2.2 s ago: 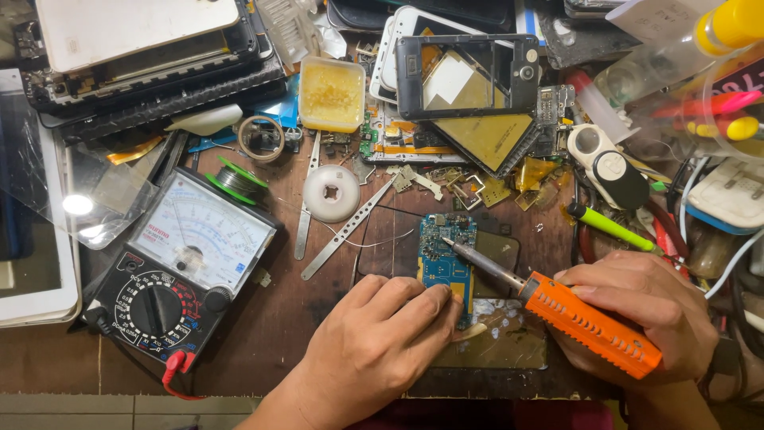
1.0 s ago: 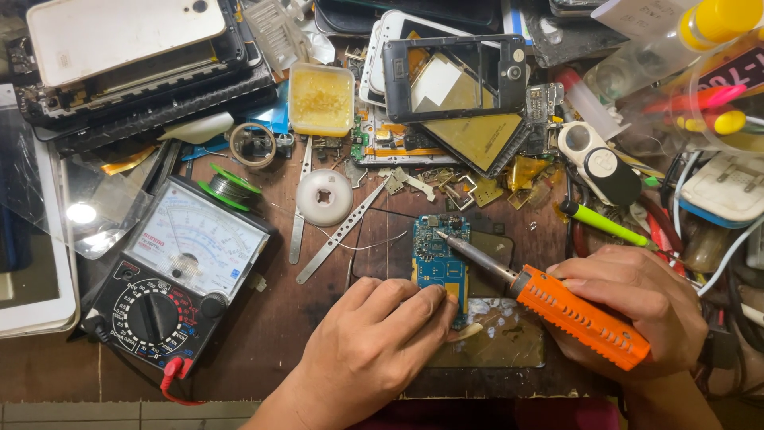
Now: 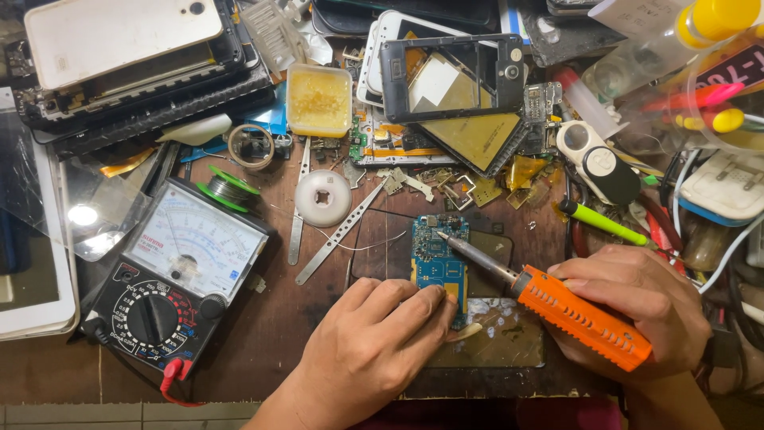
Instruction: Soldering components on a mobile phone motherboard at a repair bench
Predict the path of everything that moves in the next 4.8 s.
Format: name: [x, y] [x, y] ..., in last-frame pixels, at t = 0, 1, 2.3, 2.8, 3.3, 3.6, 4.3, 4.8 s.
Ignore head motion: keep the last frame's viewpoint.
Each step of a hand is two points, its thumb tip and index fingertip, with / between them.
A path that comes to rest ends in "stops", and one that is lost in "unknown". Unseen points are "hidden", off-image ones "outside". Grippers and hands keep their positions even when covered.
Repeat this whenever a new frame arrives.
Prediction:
orange-handled soldering iron: [553, 299] [555, 299] [551, 300] [549, 301] [549, 301] [596, 285] [628, 282] [612, 280]
left hand: [445, 311]/[450, 298] [444, 310]/[449, 297] [447, 311]/[451, 296] [445, 311]/[451, 296] [446, 311]/[451, 298] [457, 324]/[450, 305] [480, 323]/[434, 290] [402, 313]/[404, 266]
right hand: [551, 328]/[575, 280] [551, 323]/[583, 283] [552, 326]/[582, 288] [553, 333]/[579, 288] [552, 320]/[581, 285] [573, 299]/[637, 274] [601, 272]/[663, 285] [594, 281]/[623, 270]

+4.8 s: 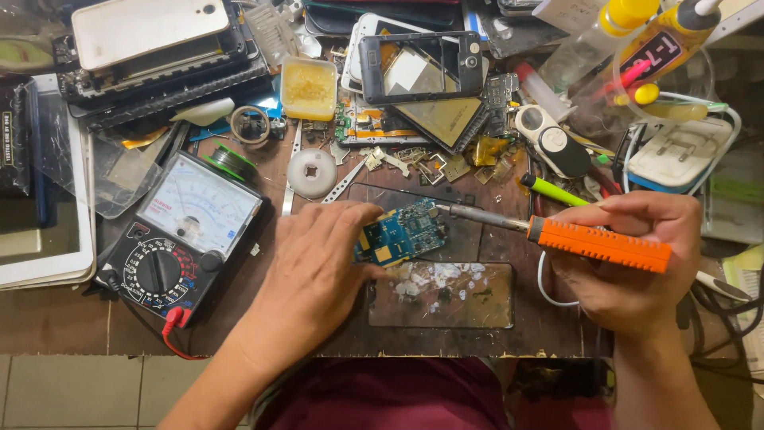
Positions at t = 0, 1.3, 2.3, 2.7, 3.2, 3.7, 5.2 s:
orange-handled soldering iron: [561, 235] [717, 288] [539, 222] [530, 223] stops
blue phone motherboard: [400, 234] [386, 230] [382, 219] stops
left hand: [379, 268]/[378, 220] [381, 266]/[371, 213] [381, 253]/[368, 201] stops
right hand: [547, 237]/[570, 225] [647, 243]/[690, 263] [524, 225]/[619, 200] [509, 233]/[603, 207] [507, 227]/[596, 206] stops

